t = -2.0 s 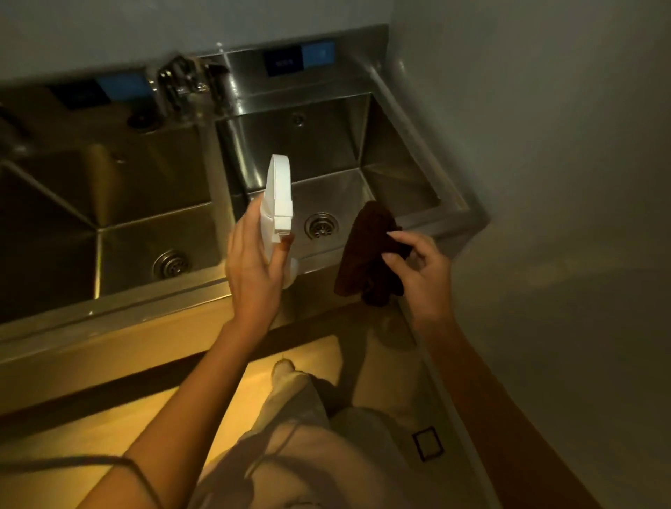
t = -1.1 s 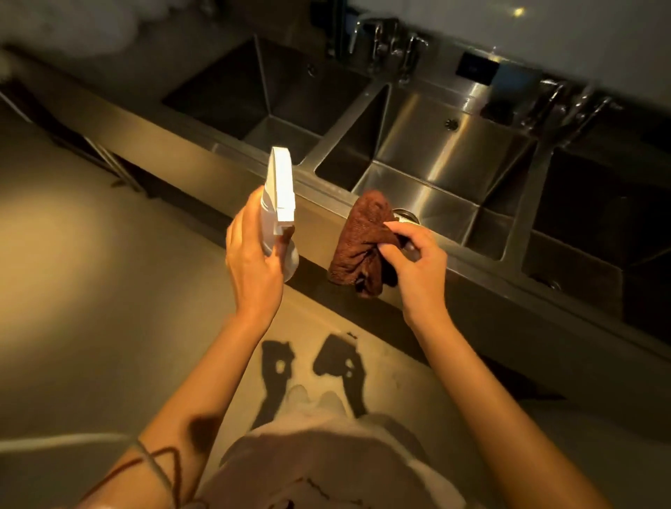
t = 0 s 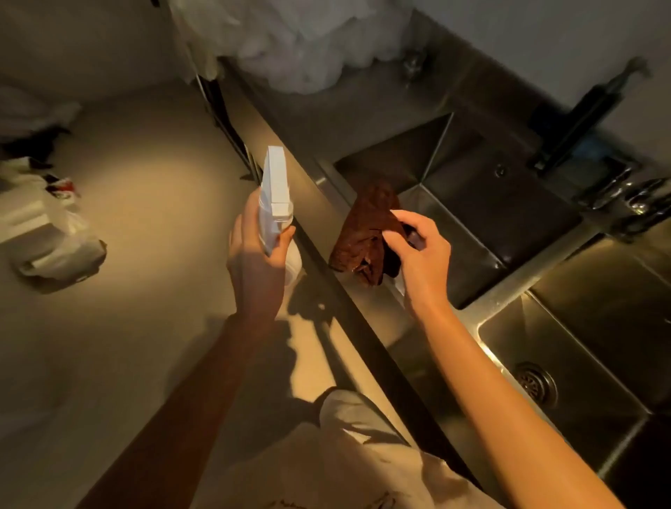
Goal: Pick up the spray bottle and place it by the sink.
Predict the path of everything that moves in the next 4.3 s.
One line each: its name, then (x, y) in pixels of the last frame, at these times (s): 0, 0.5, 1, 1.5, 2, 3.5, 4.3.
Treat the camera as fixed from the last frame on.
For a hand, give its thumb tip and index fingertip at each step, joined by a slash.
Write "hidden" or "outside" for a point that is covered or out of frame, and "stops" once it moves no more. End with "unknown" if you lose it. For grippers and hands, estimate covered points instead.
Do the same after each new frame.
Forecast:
white spray bottle: (277, 218) (241, 134) (220, 61) (291, 24) (354, 5) (437, 21) (443, 23)
dark brown rag: (366, 233) (317, 155) (295, 100) (339, 75) (388, 58) (406, 80) (407, 85)
left hand: (290, 229)/(254, 192) (257, 146)/(228, 118) (237, 81)/(217, 48) (303, 49)/(293, 18) (362, 32)/(358, 2) (450, 46)/(450, 27) (458, 48)/(454, 23)
right hand: (385, 231)/(391, 210) (333, 157)/(334, 136) (309, 106)/(311, 84) (351, 83)/(356, 60) (398, 66)/(406, 43) (411, 89)/(419, 71) (411, 96)/(419, 77)

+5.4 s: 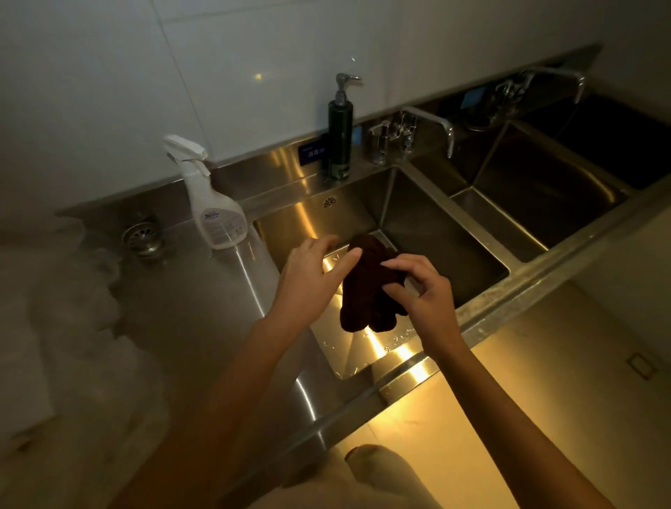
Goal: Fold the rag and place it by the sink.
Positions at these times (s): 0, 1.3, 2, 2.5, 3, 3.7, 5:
dark brown rag: (369, 285) (377, 249) (388, 282) (397, 301) (404, 287) (389, 288) (273, 373)
left hand: (355, 251)/(342, 236) (360, 214)/(371, 205) (360, 251)/(346, 221) (410, 259)/(418, 238) (404, 250)/(413, 229) (364, 246)/(373, 244) (218, 391)/(218, 381)
right hand: (383, 282)/(382, 264) (419, 254)/(403, 243) (394, 230)/(385, 224) (420, 227)/(413, 205) (429, 282)/(420, 266) (403, 274)/(404, 261) (236, 414)/(252, 410)

